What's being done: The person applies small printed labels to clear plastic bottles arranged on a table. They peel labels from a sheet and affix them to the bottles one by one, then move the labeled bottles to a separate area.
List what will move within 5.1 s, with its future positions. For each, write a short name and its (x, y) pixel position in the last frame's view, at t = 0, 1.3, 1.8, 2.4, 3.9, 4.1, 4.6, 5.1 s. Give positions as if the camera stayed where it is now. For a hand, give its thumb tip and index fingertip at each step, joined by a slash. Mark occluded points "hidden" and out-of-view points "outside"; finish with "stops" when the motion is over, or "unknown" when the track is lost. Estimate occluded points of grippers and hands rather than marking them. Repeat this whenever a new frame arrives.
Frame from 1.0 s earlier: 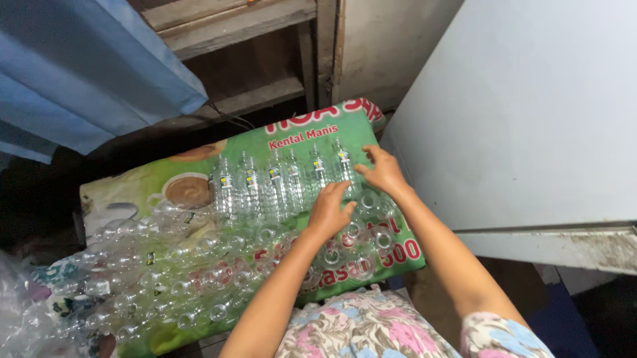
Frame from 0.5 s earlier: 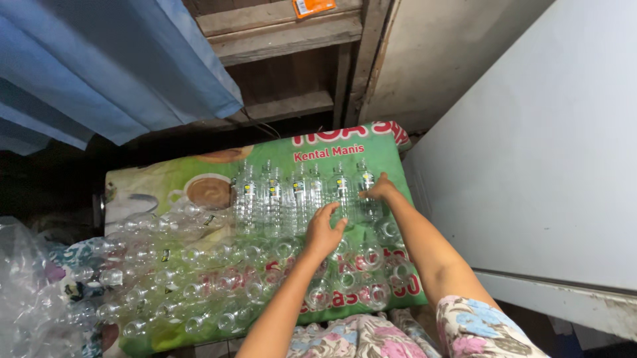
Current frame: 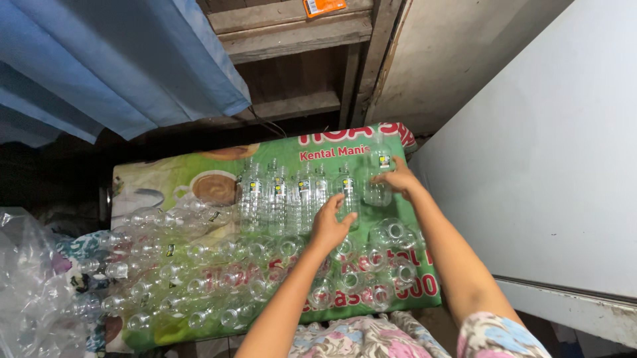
clear labeled plastic bottle: (379, 174) (401, 205) (395, 209) (396, 203) stops
clear labeled plastic bottle: (347, 195) (347, 195) (347, 195) (348, 201) (353, 202) (354, 203) (370, 199) (368, 200)
left hand: (356, 215)/(343, 194) (344, 219)/(327, 189) (337, 224)/(323, 196) (319, 220)/(308, 199) (350, 229)/(335, 189) (337, 223)/(319, 189) (322, 217)/(306, 195) (318, 214)/(304, 194)
right hand: (376, 181)/(390, 158) (408, 200)/(409, 181) (393, 206)/(399, 185) (339, 187)/(358, 164) (355, 198)/(354, 170) (359, 197)/(358, 173) (364, 202)/(360, 183) (351, 200)/(350, 180)

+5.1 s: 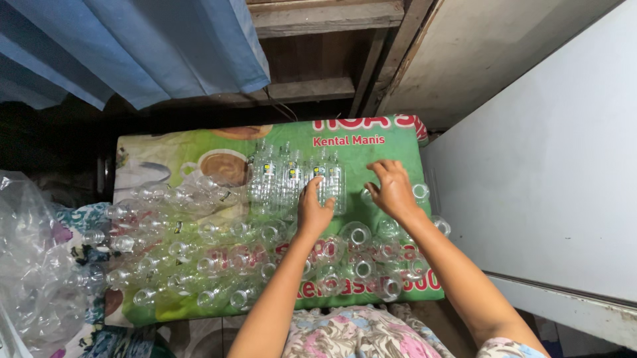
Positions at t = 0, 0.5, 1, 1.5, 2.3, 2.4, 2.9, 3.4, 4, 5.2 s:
clear labeled plastic bottle: (335, 182) (331, 174) (330, 180) (333, 185) (365, 210) (365, 213) (358, 213) hidden hidden hidden
clear labeled plastic bottle: (318, 177) (318, 177) (312, 174) (312, 180) (333, 190) (331, 189) (331, 189) (331, 189) (330, 185) (352, 176)
left hand: (332, 199)/(320, 178) (326, 199)/(309, 180) (331, 201)/(307, 176) (332, 199)/(299, 175) (338, 222)/(331, 184) (333, 222)/(324, 185) (334, 221)/(324, 187) (326, 208)/(315, 178) (304, 195)/(296, 171) (301, 192)/(292, 170)
right hand: (368, 187)/(369, 167) (312, 185)/(343, 162) (317, 187)/(341, 162) (325, 192)/(340, 167) (365, 205)/(367, 179) (366, 210)/(368, 187) (360, 218)/(360, 199) (343, 187)/(345, 171) (324, 162)/(325, 150) (346, 176)/(340, 155)

